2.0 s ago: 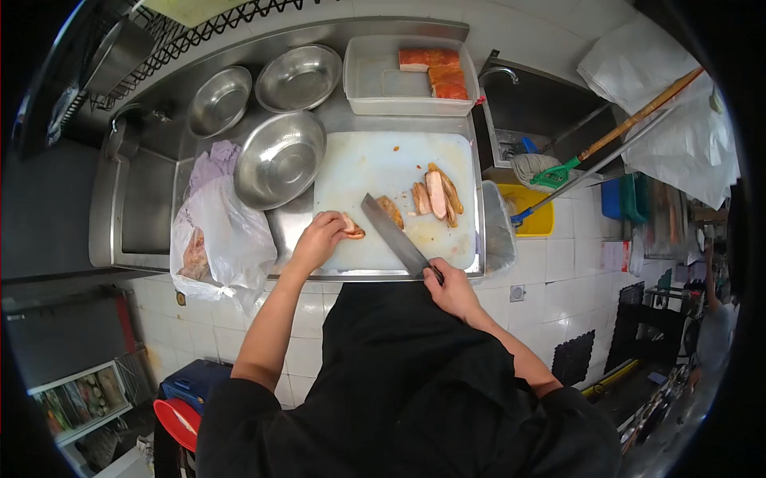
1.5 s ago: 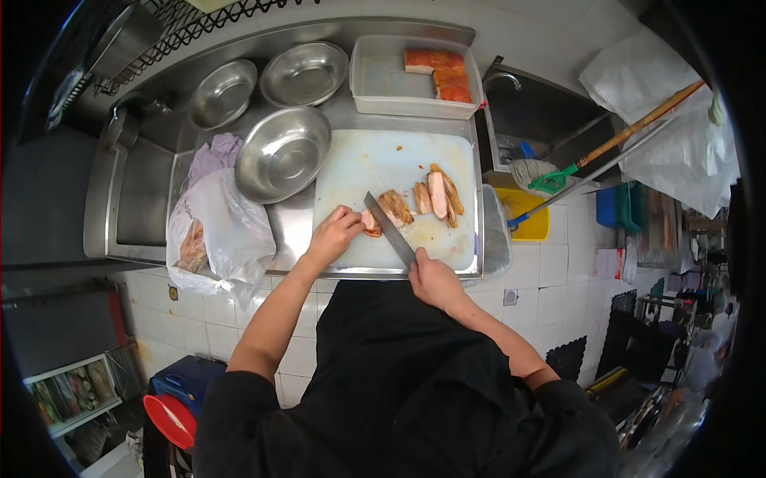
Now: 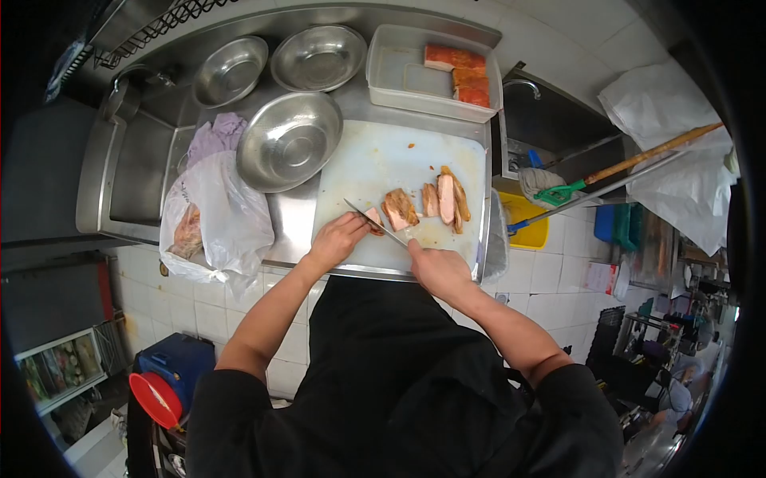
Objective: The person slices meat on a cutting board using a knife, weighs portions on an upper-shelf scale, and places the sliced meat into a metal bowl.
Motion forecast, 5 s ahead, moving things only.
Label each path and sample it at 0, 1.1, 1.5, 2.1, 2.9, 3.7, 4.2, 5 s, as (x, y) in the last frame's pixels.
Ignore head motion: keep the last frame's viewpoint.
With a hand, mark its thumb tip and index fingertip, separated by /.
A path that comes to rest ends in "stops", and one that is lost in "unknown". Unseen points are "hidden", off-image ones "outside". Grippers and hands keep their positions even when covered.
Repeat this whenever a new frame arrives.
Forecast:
cleaver with dark handle: (385, 231) (440, 222) (446, 237) (444, 237) (430, 214) (405, 230) (401, 222) (404, 249)
small pork scrap: (369, 220) (366, 205) (325, 51) stops
left hand: (356, 233)/(368, 224) (372, 203)/(369, 202) (408, 130)/(410, 108) (386, 215)/(393, 208) (402, 209)/(401, 191) (383, 218)/(388, 213) (377, 221)/(385, 211) (374, 223)/(372, 210)
right hand: (420, 259)/(420, 252) (448, 253)/(456, 250) (449, 269)/(457, 267) (450, 269)/(458, 266) (436, 247)/(444, 243) (424, 266)/(428, 257) (411, 247)/(417, 238) (411, 266)/(411, 258)

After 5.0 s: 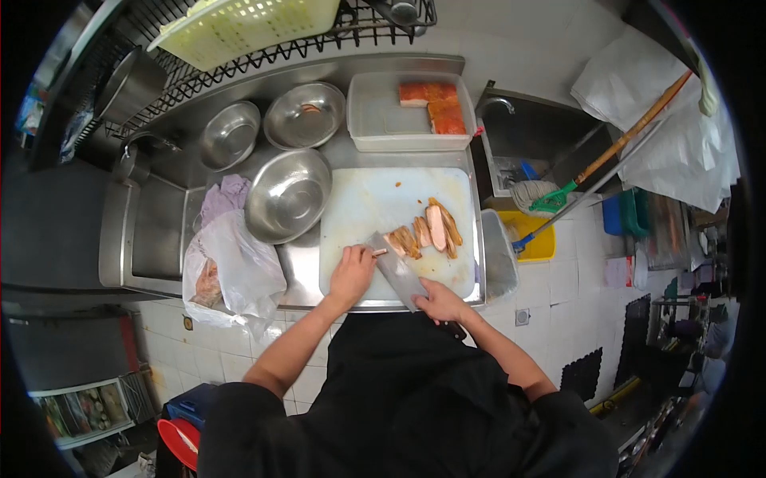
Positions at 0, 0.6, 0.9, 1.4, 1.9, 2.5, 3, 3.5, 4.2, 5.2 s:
cleaver with dark handle: (405, 281) (390, 212) (408, 279) (418, 283) (417, 281) (469, 264) (444, 263) (384, 270) (391, 261) (483, 268)
thick pale pork strip: (436, 226) (436, 226) (437, 226) (428, 225) (414, 207) (371, 190) stops
small pork sliver: (377, 252) (308, 108) (305, 117) (305, 117) (305, 117) (305, 117) (305, 117) (305, 117) hidden hidden
small browned pork trimming: hidden hidden hidden hidden hidden hidden (377, 258) (374, 262) (371, 265) (306, 115)
left hand: (373, 261)/(370, 249) (312, 111)/(312, 106) (423, 212)/(434, 205) (419, 219)/(424, 213) (406, 204)/(411, 199) (410, 233)/(420, 220) (371, 252)/(378, 248) (367, 266)/(369, 258) (367, 265)/(369, 260) (373, 157)/(371, 142)
right hand: (413, 295)/(412, 288) (397, 225)/(400, 221) (423, 297)/(425, 290) (434, 303)/(437, 295) (432, 299)/(436, 293) (472, 285)/(477, 285) (454, 290)/(460, 288) (403, 297)/(408, 290) (403, 291)/(408, 283) (483, 292)/(490, 290)

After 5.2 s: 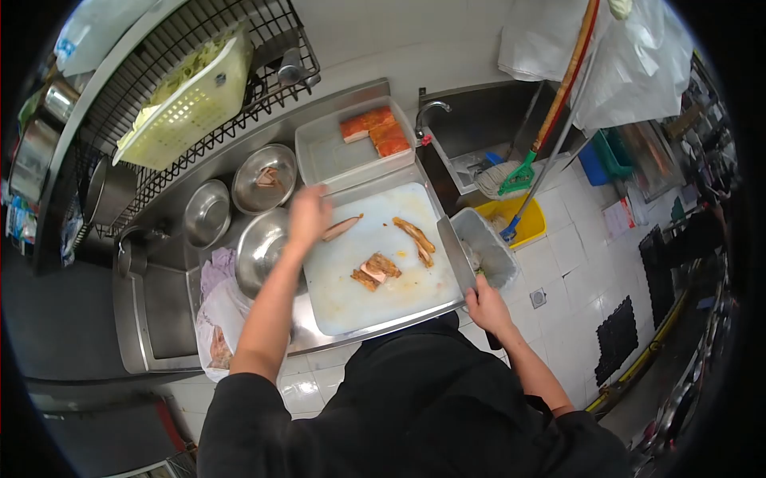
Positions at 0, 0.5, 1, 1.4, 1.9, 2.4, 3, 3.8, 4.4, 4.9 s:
cleaver with dark handle: (461, 265) (475, 270) (451, 272) (417, 268) (405, 275) (407, 272) (403, 270) (394, 269) (393, 268) (381, 267)
long browned pork strip: (416, 238) (382, 216) (371, 212) stops
bunch of short roast pork pieces: (377, 270) (377, 270) (382, 267) (375, 272) (377, 276) (375, 271) (388, 278) stops
left hand: (327, 199)/(321, 186) (390, 232)/(397, 224) (387, 284)/(370, 256) (362, 291)/(355, 275) (372, 288)/(369, 278) (361, 264)/(360, 253) (379, 286)/(383, 273) (380, 283)/(384, 269) (379, 295)/(383, 276) (372, 289)/(381, 276)
right hand: (468, 288)/(475, 284) (483, 291)/(489, 287) (471, 290)/(474, 283) (434, 278)/(437, 272) (425, 293)/(431, 287) (430, 285)/(435, 279) (428, 289)/(430, 283) (415, 293)/(418, 285) (416, 289)/(418, 281) (403, 285)/(403, 280)

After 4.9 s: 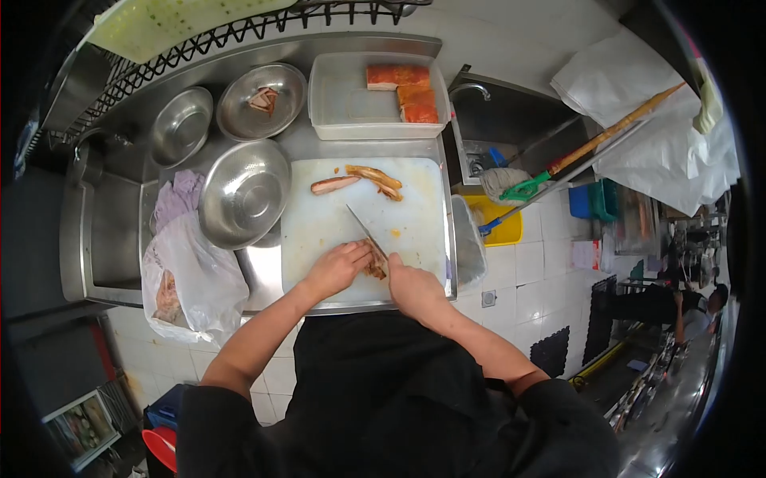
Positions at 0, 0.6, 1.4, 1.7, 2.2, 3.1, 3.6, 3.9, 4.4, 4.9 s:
cleaver with dark handle: (376, 245) (371, 241) (377, 258) (368, 249) (363, 240) (356, 240) (353, 239) (351, 247) (347, 242) (343, 243)
bunch of short roast pork pieces: (373, 262) (374, 261) (373, 255) (372, 253) (368, 247) (368, 242) stops
left hand: (357, 263)/(369, 252) (354, 260)/(366, 254) (352, 260)/(362, 253) (350, 259)/(359, 253) (346, 258)/(358, 254) (343, 256)/(353, 252) (343, 256)/(349, 255) (341, 254)/(345, 251) (337, 254)/(341, 253) (332, 258)/(337, 255)
right hand: (396, 272)/(396, 266) (392, 264)/(392, 256) (397, 294)/(398, 285) (390, 279)/(391, 269) (381, 267)/(381, 247) (375, 265)/(376, 257) (371, 267)/(372, 258) (376, 269)/(375, 259) (367, 269)/(367, 260) (359, 269)/(361, 261)

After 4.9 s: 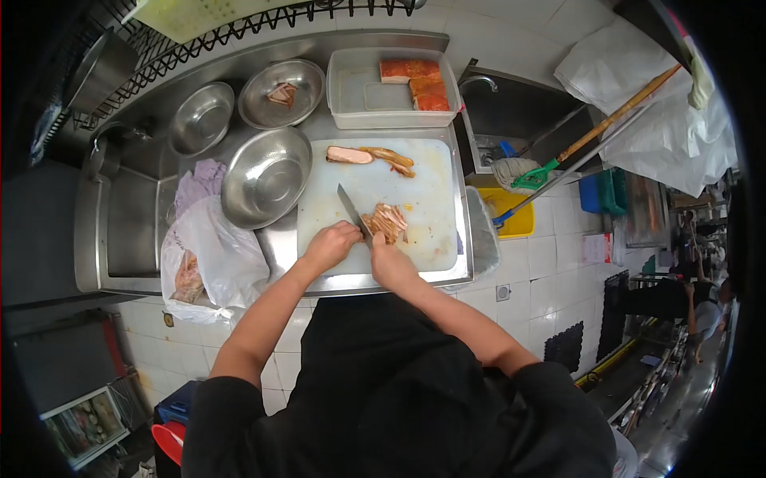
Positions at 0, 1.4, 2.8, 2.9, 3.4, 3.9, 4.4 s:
cleaver with dark handle: (361, 223) (334, 212) (496, 245) (487, 245) (457, 255) (433, 240) (410, 251)
thick pale pork strip: (348, 155) (348, 155) (384, 169) (386, 180) (413, 230) (420, 236) (403, 229)
bunch of short roast pork pieces: (384, 223) (290, 167) (266, 174) stops
left hand: (351, 239)/(356, 236) (288, 144)/(273, 133) (362, 172)/(357, 164) (364, 180)/(359, 174) (387, 247)/(383, 233) (405, 255)/(402, 240) (399, 258)/(403, 247)
right hand: (377, 248)/(379, 241) (343, 224)/(350, 217) (491, 269)/(496, 268) (487, 268)/(493, 266) (461, 271)/(460, 268) (450, 269)/(453, 259) (428, 279)/(434, 269)

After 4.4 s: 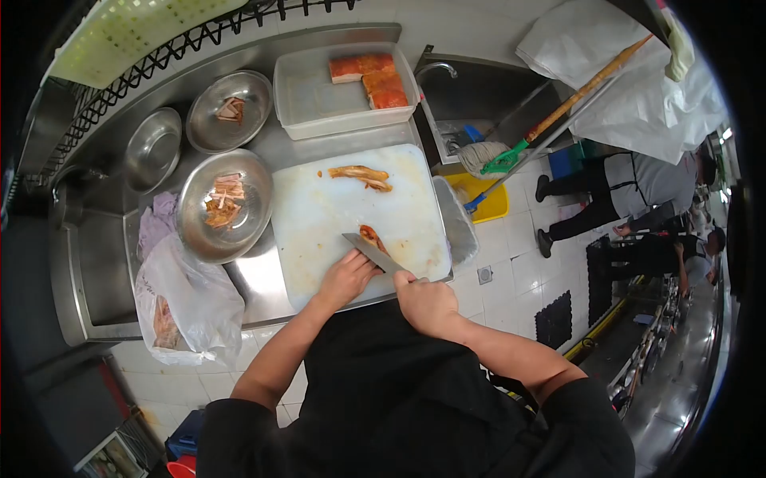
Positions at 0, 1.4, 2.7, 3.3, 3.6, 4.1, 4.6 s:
cleaver with dark handle: (384, 262) (380, 240) (386, 257) (368, 244) (386, 256) (367, 243) (408, 240)
left hand: (375, 269)/(377, 258) (378, 265)/(379, 252) (363, 258)/(370, 249) (359, 259)/(368, 249) (360, 256)/(368, 248) (358, 256)/(365, 249) (371, 256)/(373, 245)
right hand: (408, 288)/(412, 277) (400, 269)/(401, 259) (415, 281)/(415, 274) (393, 269)/(393, 261) (414, 275)/(413, 266) (392, 269)/(393, 259) (413, 250)/(413, 246)

